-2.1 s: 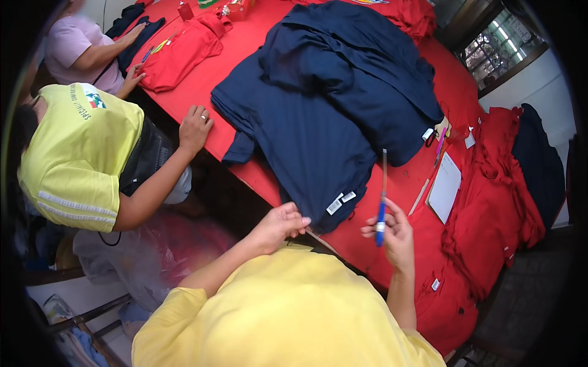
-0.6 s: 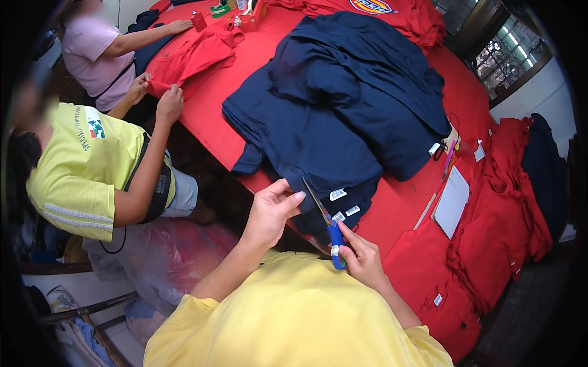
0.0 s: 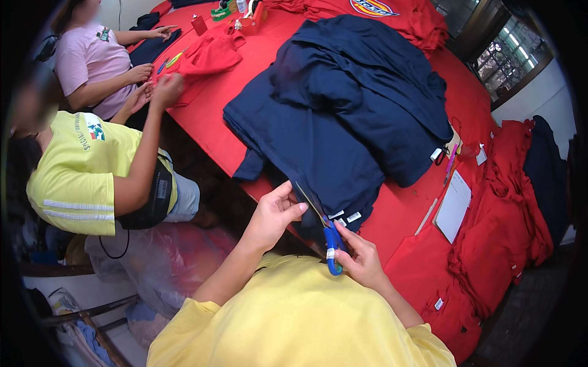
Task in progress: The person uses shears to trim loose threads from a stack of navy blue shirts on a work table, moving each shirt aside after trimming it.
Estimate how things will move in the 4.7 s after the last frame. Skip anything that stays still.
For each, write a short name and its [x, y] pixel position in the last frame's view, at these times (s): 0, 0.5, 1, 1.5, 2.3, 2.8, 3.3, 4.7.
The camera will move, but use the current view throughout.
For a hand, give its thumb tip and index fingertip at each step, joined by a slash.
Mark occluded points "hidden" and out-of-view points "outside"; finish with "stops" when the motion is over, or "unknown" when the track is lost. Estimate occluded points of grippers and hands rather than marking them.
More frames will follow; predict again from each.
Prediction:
blue-handled shears: [328, 229] [319, 212] [313, 206] [314, 204] [313, 196] [305, 184] [300, 177] [306, 152]
navy blue shirt: [317, 151] [316, 147] [314, 145] [318, 148] [313, 145] [307, 140] [304, 136] [300, 138]
left hand: [305, 205]/[309, 183] [298, 192]/[299, 167] [288, 177]/[294, 166] [291, 179]/[294, 166] [292, 176]/[295, 158] [278, 164]/[280, 146] [272, 158]/[272, 136] [239, 111]/[244, 109]
right hand: [335, 250]/[338, 221] [326, 232]/[328, 205] [319, 227]/[322, 200] [320, 229]/[326, 200] [321, 215]/[318, 195] [311, 202]/[309, 184] [305, 199]/[307, 173] [314, 172]/[309, 149]

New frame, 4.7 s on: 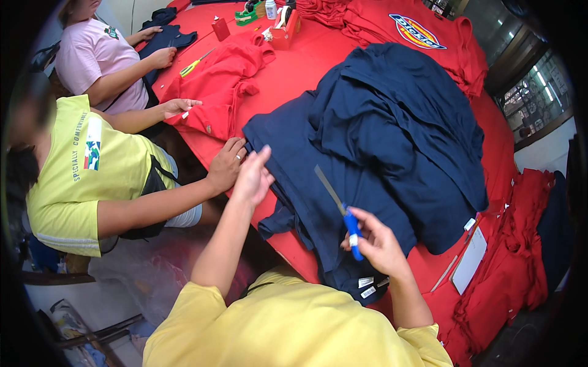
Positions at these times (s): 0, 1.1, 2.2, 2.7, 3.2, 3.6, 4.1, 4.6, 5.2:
blue-handled shears: [346, 216] [304, 188] [296, 160] [295, 152] [295, 148] [293, 146] [295, 146] [344, 210] [473, 217]
navy blue shirt: [335, 188] [335, 170] [337, 167] [340, 165] [342, 162] [344, 162] [344, 162] [334, 171] [424, 150]
left hand: [268, 149]/[273, 145] [286, 176]/[285, 152] [274, 143]/[275, 127] [272, 136]/[276, 121] [272, 133]/[273, 116] [274, 135]/[275, 117] [277, 143]/[275, 119] [234, 113]/[229, 106] [365, 99]/[343, 56]
right hand: [354, 241]/[349, 212] [316, 209]/[318, 185] [305, 179]/[305, 159] [303, 173]/[302, 152] [304, 170]/[304, 148] [301, 171]/[304, 143] [306, 170]/[306, 144] [351, 245]/[356, 201] [465, 216]/[493, 209]

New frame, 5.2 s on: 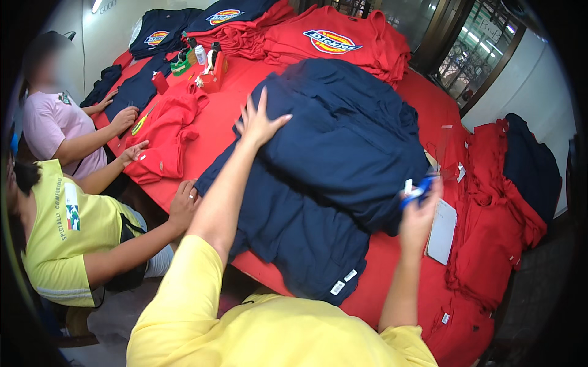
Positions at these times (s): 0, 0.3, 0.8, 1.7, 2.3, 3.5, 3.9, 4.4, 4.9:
blue-handled shears: [418, 190] [412, 152] [415, 138] [368, 275] [343, 292] [363, 293] [361, 301] [347, 302] [340, 298]
navy blue shirt: [340, 147] [350, 116] [345, 128] [352, 138] stops
navy blue shirt: [294, 229] [294, 229] [294, 229] [294, 229] [296, 217] [296, 219] [296, 212] stops
left hand: [289, 120]/[261, 87] [315, 54]/[304, 47] [287, 109]/[271, 94] [284, 271]/[274, 268] [307, 291]/[300, 297] [323, 292]/[317, 302] [296, 270]/[305, 260] [315, 289]/[314, 270] [315, 288]/[315, 269]
right hand: [409, 192]/[437, 175] [403, 166]/[422, 145] [400, 147]/[424, 140] [367, 292]/[370, 267] [348, 311]/[343, 286] [364, 312]/[365, 285] [362, 323]/[365, 292] [353, 319]/[359, 297] [347, 316]/[349, 292]

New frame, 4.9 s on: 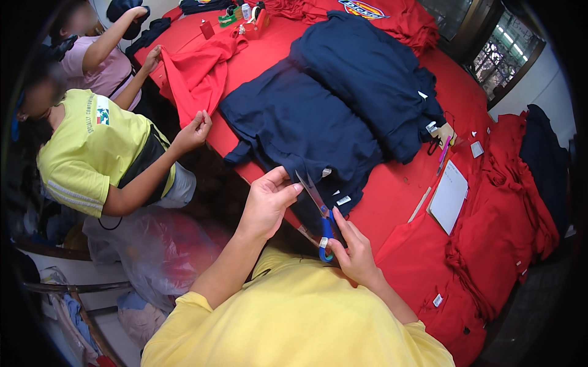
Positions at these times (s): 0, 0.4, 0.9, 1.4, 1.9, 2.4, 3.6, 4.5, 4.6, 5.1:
blue-handled shears: [325, 216] [325, 216] [324, 216] [318, 216] [314, 209] [312, 199] [317, 225] [305, 210] [305, 208] [296, 200]
left hand: [299, 186]/[302, 168] [298, 183]/[302, 166] [302, 193]/[301, 163] [294, 188]/[299, 165] [288, 177]/[293, 157] [289, 186]/[293, 154] [285, 195]/[289, 186] [290, 207]/[288, 170] [290, 209]/[287, 168] [273, 174]/[275, 150]
right hand: [329, 242]/[335, 210] [329, 239]/[334, 208] [327, 240]/[326, 211] [322, 238]/[322, 209] [317, 232]/[319, 200] [323, 214]/[312, 197] [323, 252]/[328, 218] [313, 233]/[314, 204] [313, 229]/[312, 203] [302, 224]/[304, 194]

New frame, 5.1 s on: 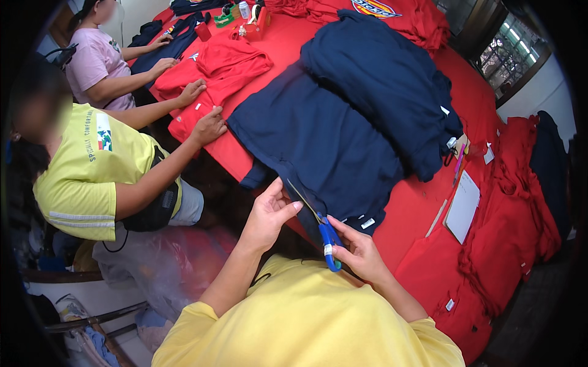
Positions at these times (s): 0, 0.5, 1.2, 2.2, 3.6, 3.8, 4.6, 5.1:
blue-handled shears: [323, 226] [323, 217] [301, 191] [291, 169] [279, 144] [281, 146] [279, 134] [282, 134]
navy blue shirt: [319, 147] [318, 145] [316, 138] [315, 130] [318, 127] stops
left hand: [301, 205]/[301, 177] [290, 191]/[288, 170] [285, 175]/[285, 152] [273, 151]/[274, 131] [259, 128]/[260, 112] [253, 119]/[254, 106] [260, 122]/[262, 106] [252, 110]/[258, 107]
right hand: [331, 250]/[330, 218] [330, 239]/[328, 214] [310, 212]/[309, 184] [299, 188]/[298, 165] [287, 163]/[285, 140] [289, 166]/[288, 146] [288, 155]/[287, 129] [294, 153]/[289, 130]

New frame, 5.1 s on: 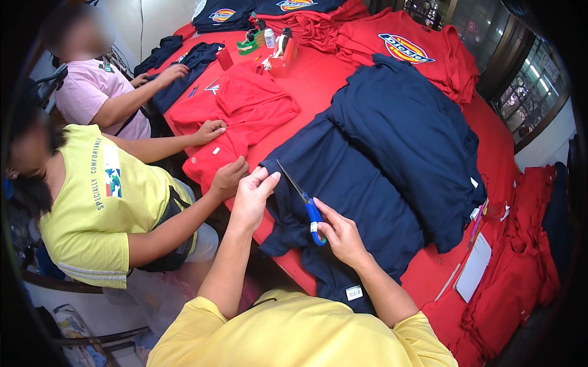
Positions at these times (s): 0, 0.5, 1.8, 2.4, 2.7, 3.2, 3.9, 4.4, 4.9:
blue-handled shears: [309, 203] [312, 204] [309, 201] [314, 202] [317, 199] [316, 204] [343, 233] [521, 245] [350, 291]
navy blue shirt: [347, 195] [347, 194] [348, 193] [348, 193] [349, 194] [349, 194] [343, 198] [438, 172] [414, 169]
navy blue shirt: hidden hidden hidden hidden hidden hidden hidden [353, 231] [337, 213]
left hand: [279, 175]/[284, 171] [212, 178]/[199, 152] [284, 182]/[285, 166] [288, 185]/[289, 167] [298, 191]/[300, 173] [281, 173]/[286, 165] [241, 152]/[239, 154] outside [255, 168]/[248, 158]
right hand: [320, 224]/[316, 199] [321, 225]/[319, 200] [317, 223]/[320, 194] [321, 227]/[325, 198] [325, 220]/[327, 193] [324, 230]/[327, 199] [345, 259]/[353, 225] [508, 246]/[523, 241] [355, 308]/[360, 288]

